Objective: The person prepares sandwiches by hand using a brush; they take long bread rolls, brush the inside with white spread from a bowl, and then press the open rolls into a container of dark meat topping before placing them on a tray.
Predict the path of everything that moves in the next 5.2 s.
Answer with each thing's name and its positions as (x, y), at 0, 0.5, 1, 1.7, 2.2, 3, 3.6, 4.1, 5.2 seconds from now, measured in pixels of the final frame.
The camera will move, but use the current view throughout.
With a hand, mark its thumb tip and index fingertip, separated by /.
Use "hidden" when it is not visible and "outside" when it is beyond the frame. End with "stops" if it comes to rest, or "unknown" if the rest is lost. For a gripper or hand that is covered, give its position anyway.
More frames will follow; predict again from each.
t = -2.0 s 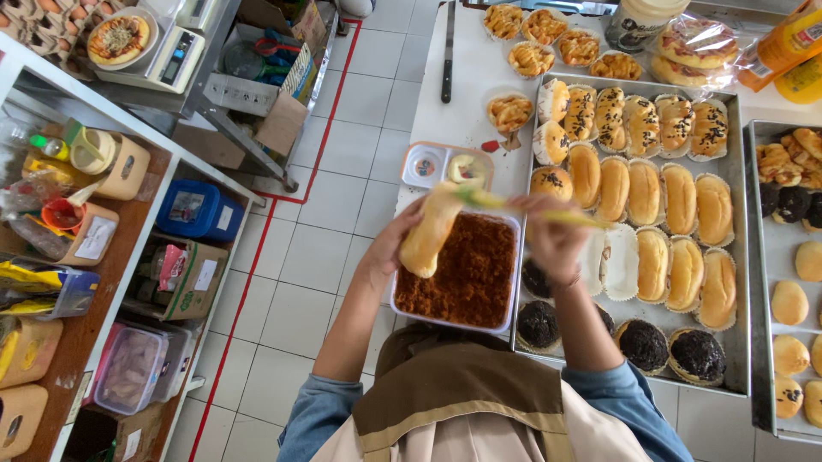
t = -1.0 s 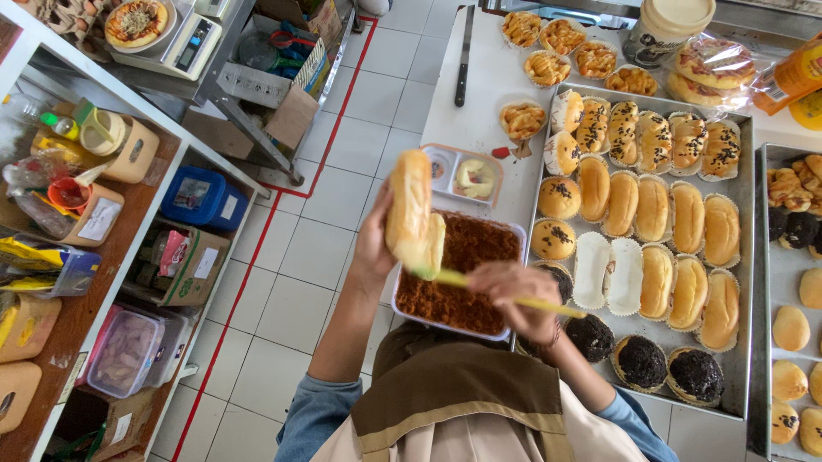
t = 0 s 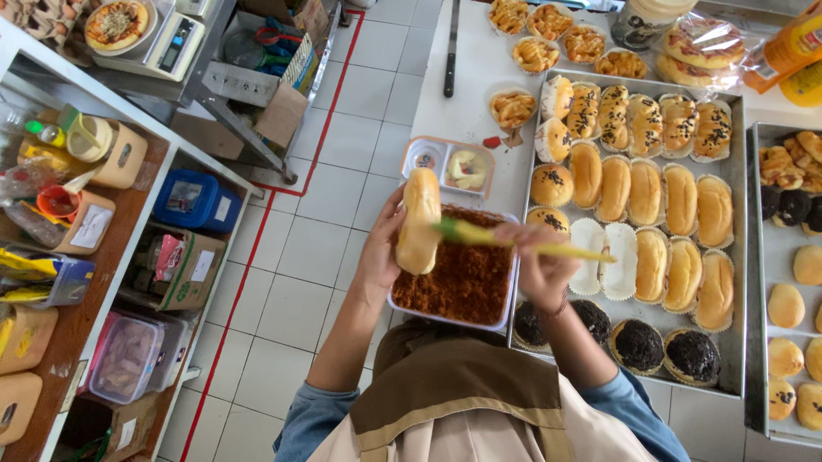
yellow and green pastry brush: (511, 241) (546, 186) (573, 209) (601, 215) (518, 166) (560, 206) (551, 209) (554, 257) (743, 398)
long bread roll: (419, 221) (440, 226) (407, 237) (360, 247) (367, 246) (427, 226) (432, 237) (441, 225) (455, 261)
left hand: (402, 207)/(411, 184) (424, 219)/(429, 193) (377, 223)/(392, 196) (331, 242)/(346, 210) (342, 238)/(358, 211) (406, 211)/(427, 199) (414, 222)/(431, 200) (431, 212)/(441, 199) (566, 167)/(579, 155)
right hand: (522, 244)/(518, 243) (563, 182)/(559, 177) (608, 216)/(606, 212) (597, 208)/(595, 204) (522, 159)/(518, 161) (580, 208)/(581, 204) (551, 207)/(551, 206) (559, 252)/(558, 249) (789, 426)/(780, 420)

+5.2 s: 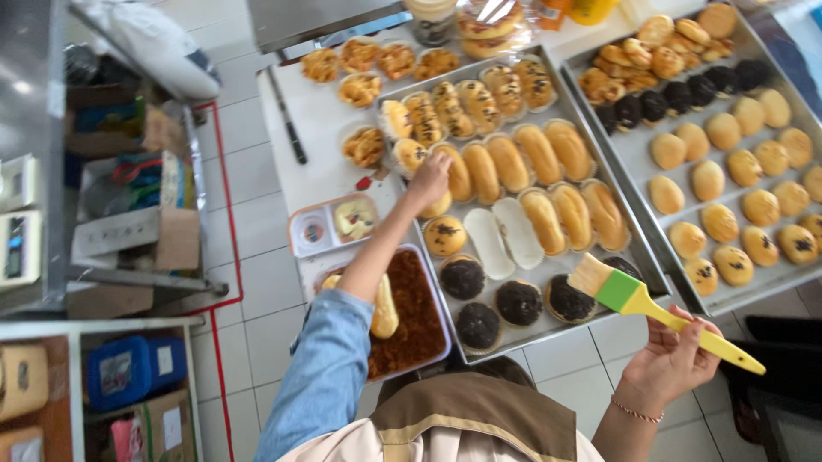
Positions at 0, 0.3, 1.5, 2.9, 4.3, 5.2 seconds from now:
yellow and green pastry brush: (661, 314) (692, 336) (418, 267) (366, 190) (416, 277) (382, 196)
long bread roll: (453, 172) (466, 178) (387, 222) (262, 302) (306, 267) (300, 295)
left hand: (450, 168)/(455, 154) (454, 169)/(469, 159) (399, 226)/(356, 195) (295, 299)/(265, 280) (332, 256)/(304, 231) (322, 288)/(298, 266)
right hand: (701, 323)/(694, 321) (735, 352)/(730, 351) (417, 279)/(401, 250) (363, 196)/(360, 194) (414, 267)/(409, 267) (379, 189)/(382, 187)

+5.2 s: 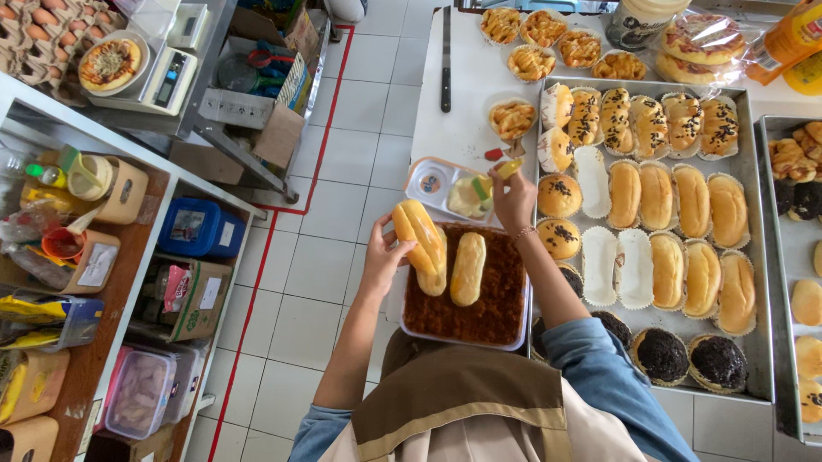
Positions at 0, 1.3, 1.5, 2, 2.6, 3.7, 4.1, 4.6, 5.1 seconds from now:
yellow and green pastry brush: (495, 178) (560, 199) (533, 217) (533, 185) (558, 191) (583, 177) (515, 262) (502, 266) (502, 188)
long bread roll: (419, 237) (477, 183) (480, 184) (484, 205) (421, 209) (457, 220) (443, 207) (427, 212) (409, 218)
divided plastic dish of white spread: (451, 189) (477, 173) stops
left hand: (414, 242)/(396, 214) (471, 182)/(457, 159) (473, 185)/(460, 158) (476, 212)/(466, 173) (409, 201)/(413, 186) (448, 199)/(460, 181) (433, 190)/(441, 171) (420, 197)/(433, 176) (396, 201)/(405, 182)
right hand: (494, 171)/(498, 170) (568, 196)/(569, 191) (536, 217)/(536, 215) (527, 183)/(527, 179) (576, 183)/(573, 181) (594, 174)/(590, 177) (521, 259)/(518, 259) (522, 265)/(514, 261) (504, 186)/(501, 186)

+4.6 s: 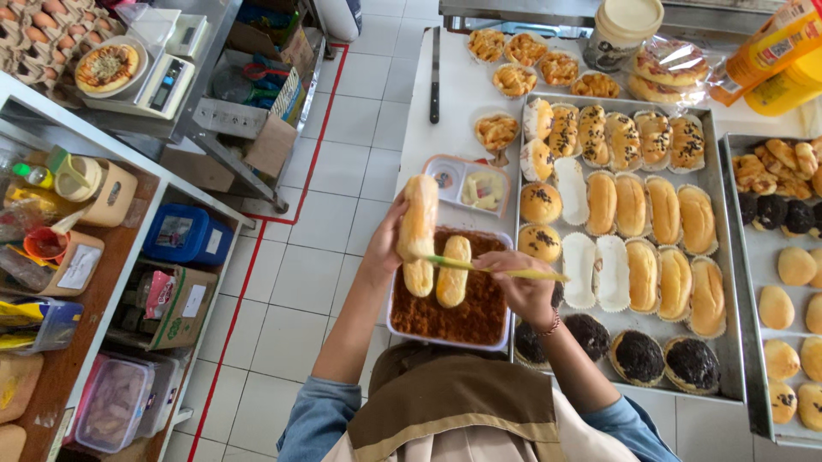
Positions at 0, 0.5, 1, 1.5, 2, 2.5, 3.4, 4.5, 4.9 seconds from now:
yellow and green pastry brush: (491, 268) (489, 197) (550, 200) (490, 291) (554, 234) (525, 270) (515, 256) (668, 327) (739, 377)
long bread roll: (417, 218) (399, 223) (428, 211) (431, 204) (441, 234) (443, 230) (437, 230) (472, 265) (471, 277)
left hand: (411, 203)/(423, 184) (388, 207)/(397, 189) (426, 197)/(444, 177) (420, 185)/(428, 168) (432, 219)/(445, 194) (432, 220)/(443, 194) (408, 218)/(430, 207) (470, 262)/(464, 243) (528, 249)/(516, 233)
right hand: (510, 267)/(502, 264) (491, 195)/(489, 195) (564, 193)/(565, 191) (496, 288)/(491, 292) (570, 240)/(564, 237) (540, 275)/(534, 277) (546, 243)/(543, 241) (699, 339)/(701, 337) (772, 392)/(770, 390)

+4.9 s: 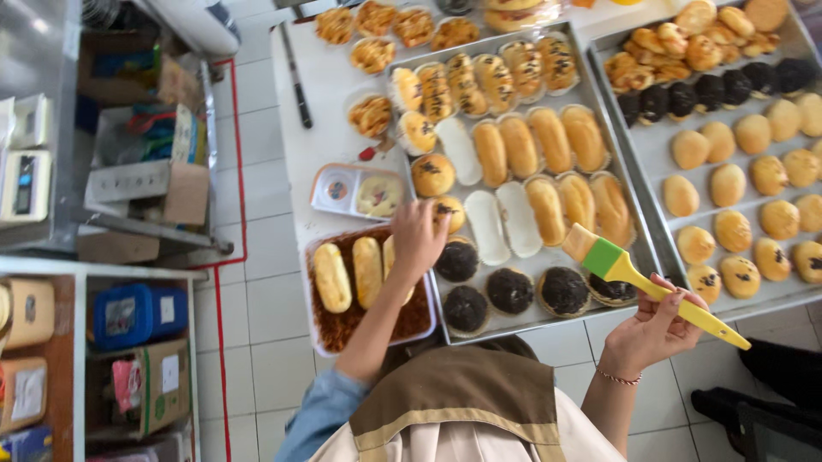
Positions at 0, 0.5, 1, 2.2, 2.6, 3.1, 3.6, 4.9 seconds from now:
yellow and green pastry brush: (652, 287) (689, 322) (671, 297) (379, 271) (389, 222) (375, 171) (407, 163) (387, 242)
long bread roll: (489, 153) (492, 163) (479, 167) (291, 277) (298, 254) (258, 254) (260, 249) (297, 234)
divided plastic dish of white spread: (357, 193) (357, 193) (357, 193) (357, 193) (357, 193) (346, 181) (337, 185) (268, 199)
left hand: (447, 218)/(432, 206) (504, 155)/(493, 132) (484, 175)/(467, 146) (341, 269)/(300, 229) (328, 255)/(298, 227) (291, 260)/(263, 238) (294, 256)/(270, 235) (321, 234)/(301, 208)
right hand: (680, 294)/(679, 292) (721, 326)/(717, 326) (699, 298)/(700, 297) (387, 275)/(363, 258) (387, 219)/(374, 212) (381, 163)/(378, 161) (409, 150)/(411, 147) (396, 237)/(392, 235)

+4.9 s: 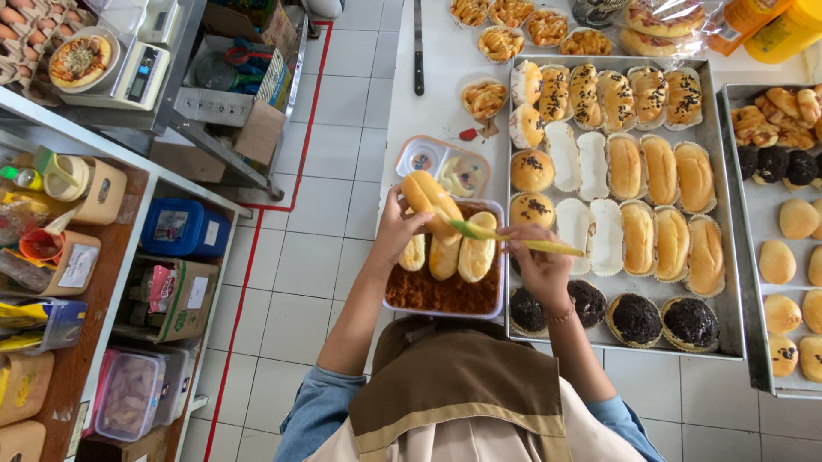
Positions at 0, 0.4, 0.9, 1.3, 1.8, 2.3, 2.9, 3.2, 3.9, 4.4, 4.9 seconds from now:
yellow and green pastry brush: (507, 237) (512, 199) (490, 229) (507, 217) (476, 211) (491, 247) (489, 165) (537, 156) (503, 246) (552, 177) (533, 213)
long bread roll: (433, 207) (458, 229) (442, 216) (424, 213) (444, 215) (409, 205) (377, 224) (397, 203) (419, 187) (437, 214) (421, 199)
left hand: (433, 214)/(415, 184) (454, 235)/(441, 199) (440, 235)/(426, 198) (419, 229)/(410, 187) (442, 230)/(429, 194) (405, 215)/(386, 186) (353, 207)/(374, 201) (377, 188)/(397, 182) (408, 168)/(432, 164) (428, 193)/(448, 178) (410, 177)/(430, 165)
right hand: (518, 234)/(515, 231) (514, 199)/(514, 195) (489, 223)/(488, 221) (515, 209)/(514, 204) (471, 208)/(477, 204) (499, 238)/(498, 238) (489, 157)/(495, 156) (544, 146)/(544, 144) (515, 241)/(509, 246) (562, 178)/(560, 175) (545, 208)/(543, 207)

